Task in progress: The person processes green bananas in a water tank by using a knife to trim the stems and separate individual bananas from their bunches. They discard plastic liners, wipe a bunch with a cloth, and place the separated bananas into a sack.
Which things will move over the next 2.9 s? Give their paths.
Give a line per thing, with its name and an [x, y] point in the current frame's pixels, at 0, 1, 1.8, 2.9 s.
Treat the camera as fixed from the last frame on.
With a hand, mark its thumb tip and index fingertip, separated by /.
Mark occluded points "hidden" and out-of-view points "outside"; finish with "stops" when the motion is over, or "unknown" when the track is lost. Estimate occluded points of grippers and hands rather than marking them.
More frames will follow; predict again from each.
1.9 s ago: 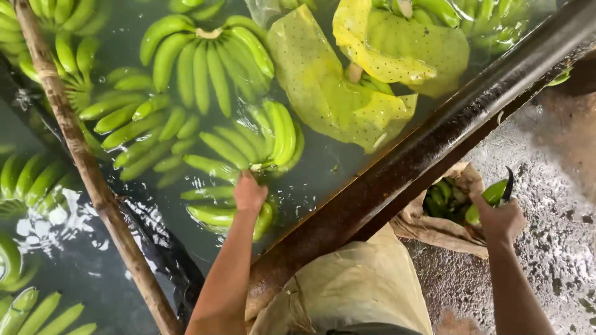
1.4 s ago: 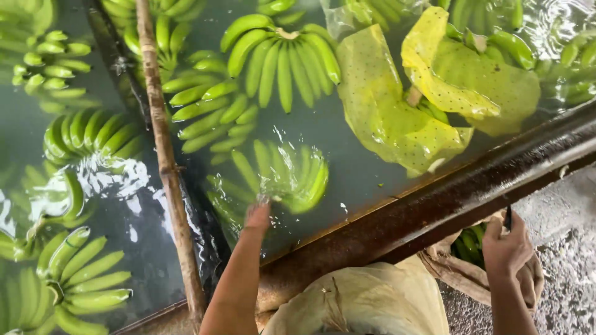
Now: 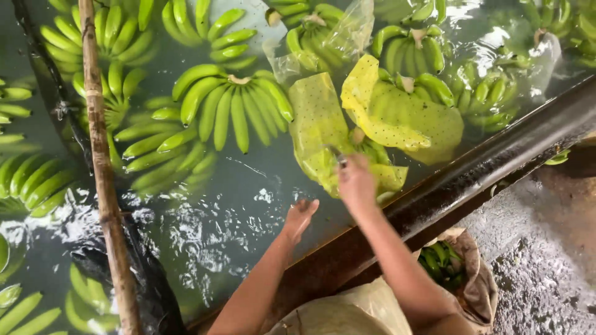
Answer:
small curved knife: [339, 159] [357, 168] [346, 87] hidden
yellow perforated plastic liner: [331, 140] [296, 215] [279, 214] [259, 217]
yellow perforated plastic liner: [396, 114] [327, 171] [302, 175] [295, 195]
clear plastic liner: [335, 42] [335, 42] [328, 73] [314, 132]
clear plastic liner: [508, 79] [508, 79] [508, 79] [475, 114]
left hand: [320, 205]/[314, 207] [346, 202]/[325, 167] [292, 188]/[265, 174] [309, 182]/[296, 169]
right hand: [340, 168]/[343, 163] [339, 180]/[333, 172] [335, 95]/[337, 95] [442, 109]/[448, 107]

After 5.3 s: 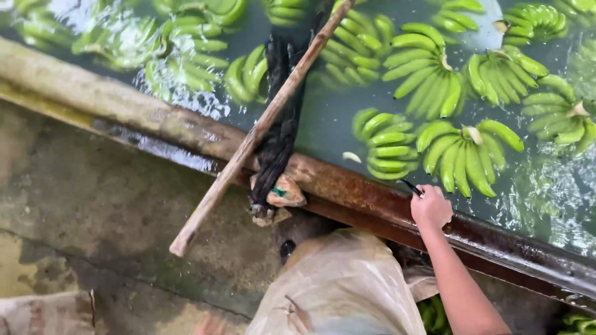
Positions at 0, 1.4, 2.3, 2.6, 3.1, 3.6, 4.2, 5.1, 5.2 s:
small curved knife: [413, 189] hidden [420, 169] [418, 172] [407, 148] [369, 149] [387, 153] [415, 160] [411, 155]
green banana bunch: [386, 144] [386, 144] [377, 126] [378, 122] [398, 119] [385, 122] [397, 110] [396, 122] [397, 119]
left hand: [237, 328]/[238, 318] [331, 122]/[334, 131] [353, 128]/[358, 133] [352, 124]/[352, 135] [373, 155]/[367, 144] [356, 163]/[363, 139] [364, 147]/[371, 118] [358, 143]/[360, 147] [363, 145]/[362, 148]
right hand: [418, 189]/[421, 186] [497, 330]/outside [412, 165]/[410, 162] [411, 167]/[411, 164] [401, 137]/[405, 123] [364, 147]/[364, 146] [476, 235]/[479, 237] [415, 158]/[410, 158] [409, 152]/[399, 160]

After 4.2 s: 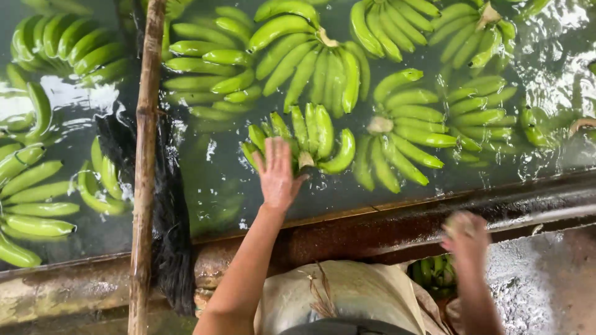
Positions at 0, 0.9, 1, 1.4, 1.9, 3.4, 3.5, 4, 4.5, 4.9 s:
small curved knife: [327, 169] [360, 165] [354, 160] [332, 142] [334, 140] [343, 153] [344, 171] [407, 187] [527, 271] [529, 196]
green banana bunch: [303, 144] [309, 158] [305, 156] [294, 150] [295, 138] [278, 128] [269, 130] [261, 162] [129, 150] [107, 142]
left hand: [299, 175]/[288, 145] [288, 178]/[296, 174] [294, 182]/[298, 176] [305, 187]/[299, 181] [315, 178]/[302, 170] [267, 177]/[253, 170] [264, 181]/[245, 172] [235, 194]/[228, 186] [230, 190]/[215, 188] [232, 184]/[213, 181]
right hand: [458, 219]/[463, 215] [358, 164]/[354, 164] [351, 156]/[344, 168] [337, 145]/[343, 156] [337, 142]/[339, 158] [332, 145]/[336, 143] [327, 149]/[328, 154] [410, 194]/[413, 187] [503, 268]/[518, 282] [499, 195]/[502, 191]

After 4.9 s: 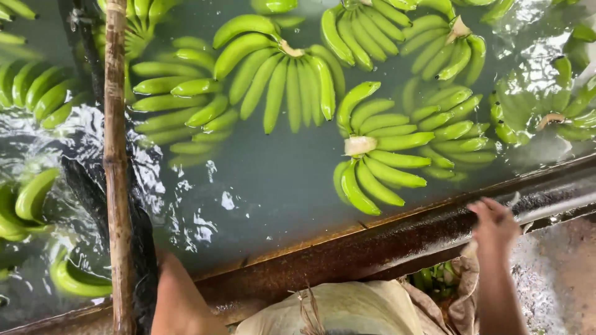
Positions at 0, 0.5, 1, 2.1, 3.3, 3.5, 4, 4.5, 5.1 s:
small curved knife: [510, 204] [331, 177] [354, 207] [412, 210] [335, 186] [319, 203] [316, 215] [502, 260] [362, 165]
green banana bunch: [380, 147] [373, 148] [370, 160] [307, 170] [315, 163] [302, 164] [301, 162] [309, 156] [311, 157]
left hand: [211, 212]/[191, 211] [215, 208]/[184, 212] [325, 183]/[343, 151] [280, 166]/[289, 174] [285, 190]/[275, 174] [266, 190]/[250, 207] [261, 185]/[244, 183] [258, 181]/[237, 186] [287, 197]/[293, 192]
right hand: [481, 205]/[483, 200] [344, 161]/[343, 156] [347, 191]/[359, 169] [404, 198]/[401, 182] [323, 170]/[319, 159] [308, 180]/[306, 173] [306, 190]/[310, 183] [489, 266]/[491, 267] [368, 171]/[363, 183]

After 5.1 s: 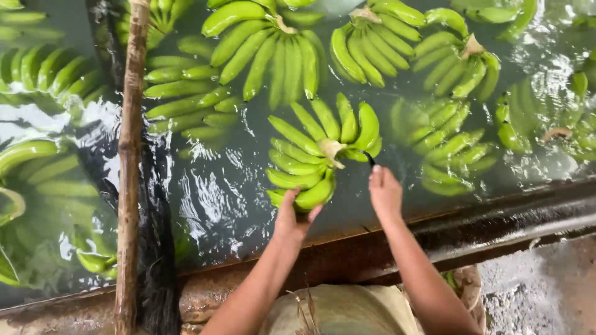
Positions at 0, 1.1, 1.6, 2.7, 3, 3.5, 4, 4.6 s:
small curved knife: [371, 162] [355, 183] [353, 150] [365, 175] [353, 213] [296, 135] [525, 281] [455, 159]
green banana bunch: [321, 149] [301, 136] [311, 138] [311, 133] [309, 142] [259, 159] [245, 181] [222, 201]
green banana bunch: [445, 144] [445, 144] [445, 144] [445, 144] [445, 144] [445, 144] [445, 144] [430, 145]
left hand: [296, 188]/[302, 185] [311, 180]/[292, 177] [309, 187]/[290, 185] [297, 185]/[275, 181] [285, 189]/[266, 178] [262, 188]/[270, 165] [218, 209]/[233, 194] [248, 190]/[250, 185]
right hand: [377, 168]/[371, 180] [347, 162]/[352, 180] [363, 142]/[348, 156] [346, 177]/[351, 186] [328, 196]/[333, 197] [294, 143]/[300, 143] [507, 277]/[509, 280] [441, 161]/[463, 151]

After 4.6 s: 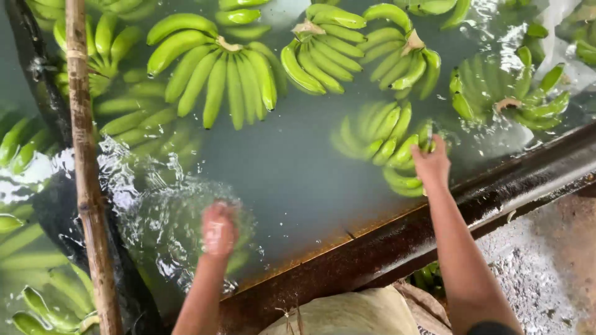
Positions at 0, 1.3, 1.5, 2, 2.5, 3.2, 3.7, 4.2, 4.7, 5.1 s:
small curved knife: [429, 144] [339, 181] [349, 189] [331, 240] [306, 220] [350, 217] [346, 213] [346, 204] [359, 188] [308, 219]
green banana bunch: [391, 147] [282, 179] [275, 184] [261, 185] [263, 181] [265, 195] [272, 185] [272, 200] [274, 192] [276, 181]
left hand: [225, 210]/[227, 204] [270, 183]/[287, 181] [256, 188]/[278, 183] [236, 190]/[272, 175] [261, 185]/[269, 191] [259, 197]/[273, 194] [264, 192]/[269, 191] [265, 201]/[275, 201] [269, 197]/[282, 199] [281, 199]/[286, 197]
right hand: [415, 148]/[436, 134] [323, 167]/[323, 159] [328, 175]/[322, 174] [304, 236]/[309, 234] [302, 234]/[303, 221] [331, 211]/[332, 200] [334, 220]/[336, 212] [331, 198]/[326, 189] [342, 191]/[347, 182] [308, 236]/[310, 216]

